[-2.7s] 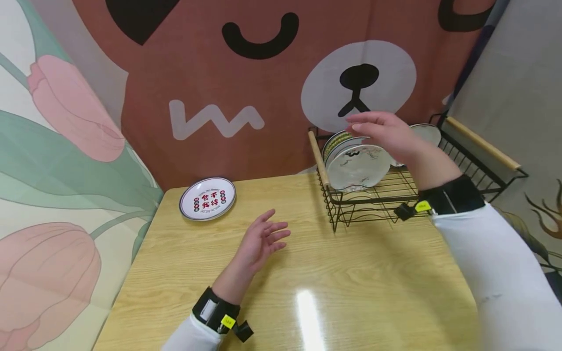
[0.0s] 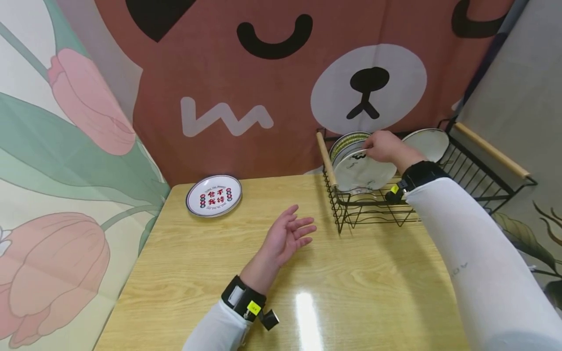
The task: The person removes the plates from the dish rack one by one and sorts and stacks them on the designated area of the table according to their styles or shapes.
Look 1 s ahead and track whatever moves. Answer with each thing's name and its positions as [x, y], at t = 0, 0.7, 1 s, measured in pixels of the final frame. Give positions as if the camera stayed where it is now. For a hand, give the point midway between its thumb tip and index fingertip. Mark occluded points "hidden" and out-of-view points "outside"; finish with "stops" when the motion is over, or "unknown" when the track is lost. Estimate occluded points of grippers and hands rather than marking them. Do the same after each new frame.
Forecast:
right hand: [368, 151] [372, 147] [375, 142]

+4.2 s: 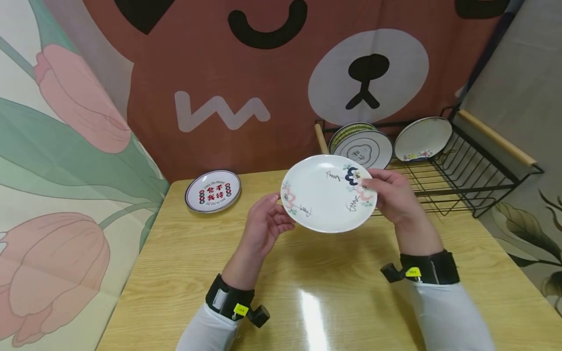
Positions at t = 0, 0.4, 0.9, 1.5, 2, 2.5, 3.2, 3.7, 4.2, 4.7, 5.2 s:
white floral plate: [328, 193] [321, 196] [320, 197] [325, 197] [306, 185] [267, 175] [219, 182] [207, 192] stops
left hand: [284, 197] [288, 201] [289, 202] [293, 204] [277, 195] [245, 190] [207, 199] [196, 208] [195, 207] [196, 204] [198, 203]
right hand: [362, 177] [354, 178] [353, 178] [359, 172] [367, 163] [342, 169] [287, 188] [270, 208] [267, 218] [268, 220] [267, 223]

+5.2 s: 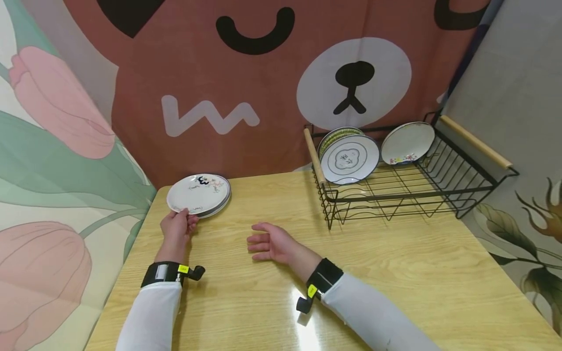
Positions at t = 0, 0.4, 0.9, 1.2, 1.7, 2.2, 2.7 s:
left hand: [186, 209] [185, 208] [185, 211] [184, 210] [178, 208] [230, 210] [272, 214]
right hand: [257, 227] [256, 229] [254, 232] [254, 233] [259, 221] [293, 178] [329, 131]

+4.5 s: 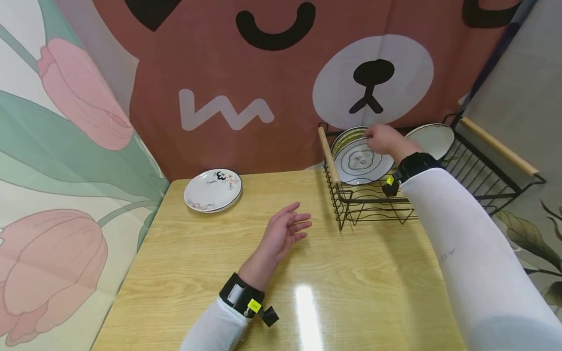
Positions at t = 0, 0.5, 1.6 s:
blue-rimmed white plate: [364, 161] [364, 162] [383, 132]
right hand: [370, 137] [370, 140] [401, 108]

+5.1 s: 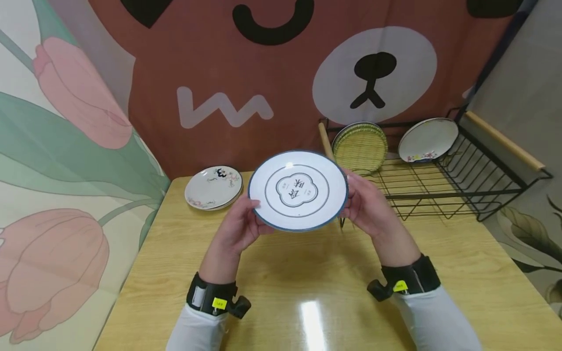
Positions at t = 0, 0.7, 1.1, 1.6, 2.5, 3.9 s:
blue-rimmed white plate: [298, 191] [267, 169] [234, 172] [210, 179] [210, 186] [213, 185]
left hand: [267, 191] [244, 180] [216, 182] [198, 191] [198, 196] [191, 200]
right hand: [341, 173] [319, 177] [289, 175] [262, 185] [256, 207] [256, 214]

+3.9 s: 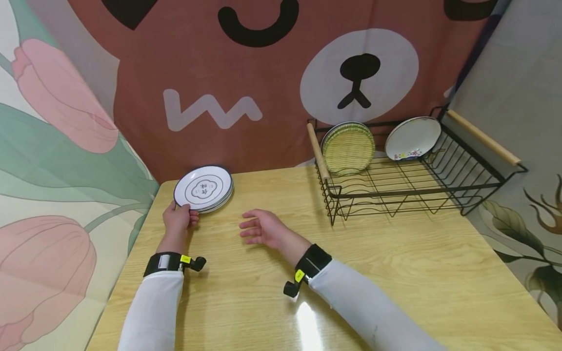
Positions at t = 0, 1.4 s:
left hand: [181, 204] [256, 199]
right hand: [247, 215] [278, 147]

